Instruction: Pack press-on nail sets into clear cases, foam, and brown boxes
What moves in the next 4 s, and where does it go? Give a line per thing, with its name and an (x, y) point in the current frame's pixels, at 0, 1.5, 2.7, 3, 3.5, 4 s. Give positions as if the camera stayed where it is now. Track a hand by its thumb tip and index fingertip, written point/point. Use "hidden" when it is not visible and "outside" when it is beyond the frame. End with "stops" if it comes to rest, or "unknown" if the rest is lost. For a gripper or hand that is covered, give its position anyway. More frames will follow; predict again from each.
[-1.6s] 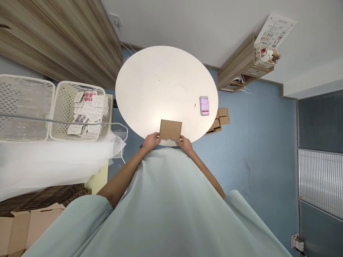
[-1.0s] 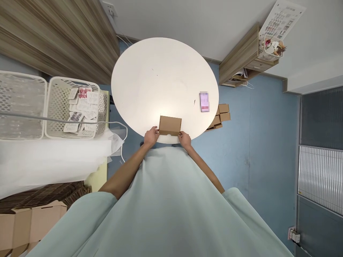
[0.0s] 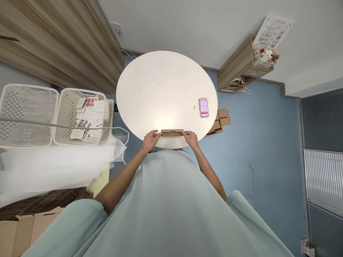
small brown cardboard box: (172, 133) (171, 133) (190, 133) (200, 140) (221, 150) (236, 150)
left hand: (161, 133)/(158, 131) (161, 133)/(159, 134) (184, 139)/(181, 139) (195, 146)/(190, 147) (212, 153)/(210, 152) (227, 151)/(224, 150)
right hand: (183, 131)/(182, 133) (182, 134)/(182, 134) (199, 136)/(200, 136) (209, 143)/(210, 142) (229, 156)/(230, 155) (244, 157)/(243, 157)

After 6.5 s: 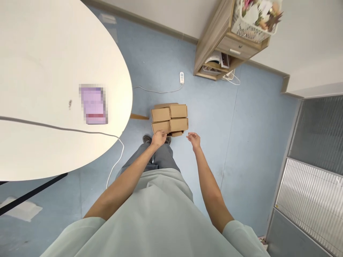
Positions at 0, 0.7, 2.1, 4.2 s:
left hand: (165, 134)/(167, 132) (142, 156)/(148, 149) outside unknown
right hand: (188, 134)/(189, 134) (169, 148)/(172, 145) outside unknown

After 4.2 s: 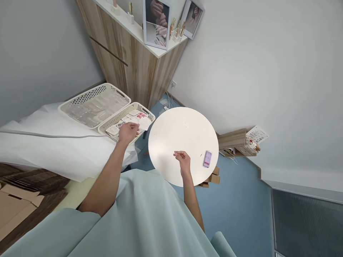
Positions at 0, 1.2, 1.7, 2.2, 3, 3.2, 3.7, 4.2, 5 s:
white card of press-on nails: hidden (189, 146) (192, 146) (188, 145) (189, 145) (190, 146) (189, 148) (190, 147) (196, 154)
left hand: (144, 125)/(142, 128) (191, 139)/(193, 139) (189, 143)/(191, 150) (187, 143)/(188, 148) (186, 145)/(182, 143) (185, 146)/(183, 144) (187, 150)/(189, 148) (189, 152)/(185, 143) (195, 156)/(194, 155)
right hand: (176, 153)/(177, 153) (192, 150)/(191, 148) (199, 143)/(196, 145) (195, 141)/(193, 143) (197, 143)/(195, 145) (197, 143)/(195, 145) (196, 143)/(192, 144) (196, 145)/(193, 148) (204, 152)/(197, 151)

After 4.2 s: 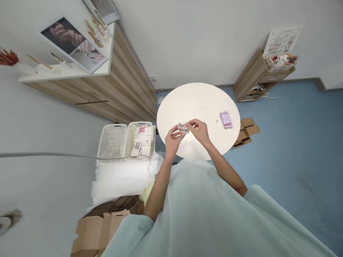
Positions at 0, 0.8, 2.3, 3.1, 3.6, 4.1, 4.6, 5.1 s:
white card of press-on nails: (183, 128) (186, 131) (184, 132) (182, 129) (177, 132) (176, 139) (178, 142) (176, 144)
left hand: (185, 132)/(179, 126) (186, 135)/(191, 132) (185, 129)/(193, 131) (184, 132)/(179, 129) (176, 135)/(173, 134) (171, 141)/(170, 140) (156, 146)/(156, 144) (133, 153)/(133, 149)
right hand: (185, 122)/(187, 126) (193, 125)/(190, 127) (195, 125)/(192, 127) (188, 126)/(188, 129) (177, 137)/(177, 124) (174, 144)/(171, 131) (176, 149)/(173, 136) (164, 145)/(164, 146)

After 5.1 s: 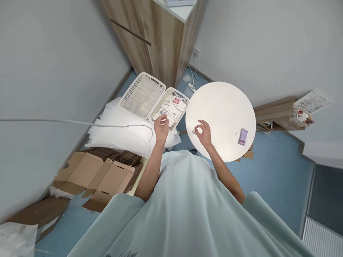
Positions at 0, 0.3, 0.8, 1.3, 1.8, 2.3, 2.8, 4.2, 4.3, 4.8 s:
clear plastic hinged case: hidden hidden hidden hidden hidden (144, 100) (210, 117) (228, 137) (226, 137) (223, 137)
left hand: (166, 119)/(166, 115) (153, 114)/(150, 109) (154, 104)/(149, 100) (159, 96)/(151, 97) (155, 96)/(149, 92) (150, 100)/(142, 94) (207, 118)/(200, 109) (231, 139)/(222, 128) (228, 138)/(219, 128) (223, 142)/(216, 127)
right hand: (196, 128)/(194, 129) (189, 123)/(188, 125) (188, 125)/(187, 126) (193, 125)/(192, 126) (196, 125)/(195, 127) (200, 124)/(198, 125) (223, 124)/(221, 124) (231, 144)/(225, 135) (231, 144)/(224, 136) (234, 139)/(225, 137)

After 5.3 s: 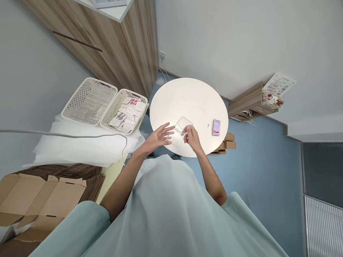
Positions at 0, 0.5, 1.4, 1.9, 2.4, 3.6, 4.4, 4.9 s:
white card of press-on nails: hidden hidden (163, 132) (178, 128) (192, 134) (192, 139) (176, 139) (175, 134)
clear plastic hinged case: (182, 129) (161, 133) (132, 140) (160, 133) (190, 134) (192, 133) (178, 132) (175, 133)
left hand: (172, 143)/(172, 123) (158, 138)/(154, 123) (128, 142)/(124, 132) (158, 136)/(155, 124) (188, 138)/(186, 124) (189, 136)/(187, 123) (173, 136)/(172, 124) (169, 127)/(171, 122)
right hand: (188, 125)/(184, 130) (170, 122)/(168, 128) (165, 135)/(168, 130) (181, 129)/(184, 128) (196, 135)/(199, 132) (194, 138)/(194, 136) (188, 118)/(186, 122) (180, 138)/(180, 135)

